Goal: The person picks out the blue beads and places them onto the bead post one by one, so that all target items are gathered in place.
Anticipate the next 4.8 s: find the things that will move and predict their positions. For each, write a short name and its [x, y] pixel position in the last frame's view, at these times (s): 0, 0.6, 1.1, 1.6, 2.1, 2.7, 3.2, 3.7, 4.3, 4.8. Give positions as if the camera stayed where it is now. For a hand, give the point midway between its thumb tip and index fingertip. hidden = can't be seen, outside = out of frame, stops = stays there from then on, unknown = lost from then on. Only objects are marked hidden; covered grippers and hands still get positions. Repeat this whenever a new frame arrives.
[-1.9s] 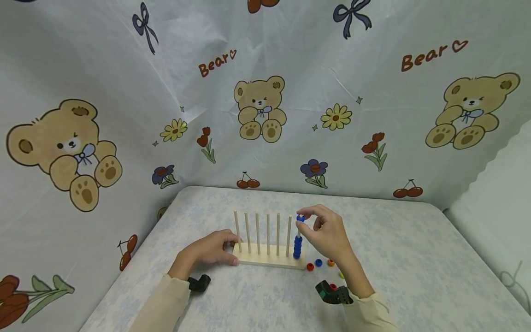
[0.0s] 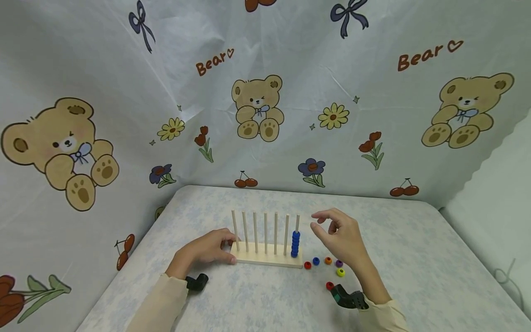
right hand: [316, 222] [324, 227] [326, 230] [328, 231] [324, 238] [320, 249] [319, 254] [317, 259] stops

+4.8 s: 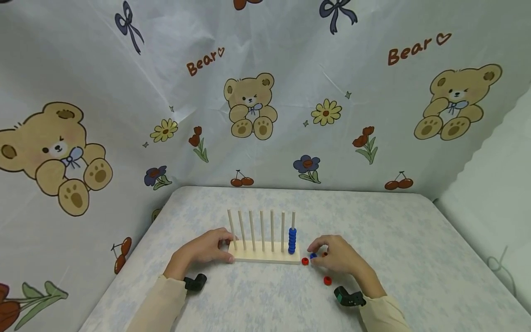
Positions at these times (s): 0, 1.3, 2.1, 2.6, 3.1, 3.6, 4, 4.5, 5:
blue bead: [313, 256] [313, 257] [313, 255] [313, 253] [315, 248] [317, 237] [320, 231] [321, 227] [325, 219]
right hand: [314, 259] [316, 261] [316, 260] [317, 257] [318, 252] [320, 240] [322, 235] [323, 229] [326, 222]

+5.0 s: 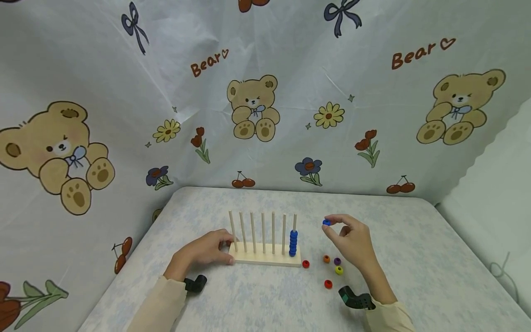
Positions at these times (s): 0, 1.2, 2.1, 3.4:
blue bead: [327, 222] [313, 209] [297, 210] [295, 217]
right hand: [328, 225] [313, 212] [298, 212] [298, 219]

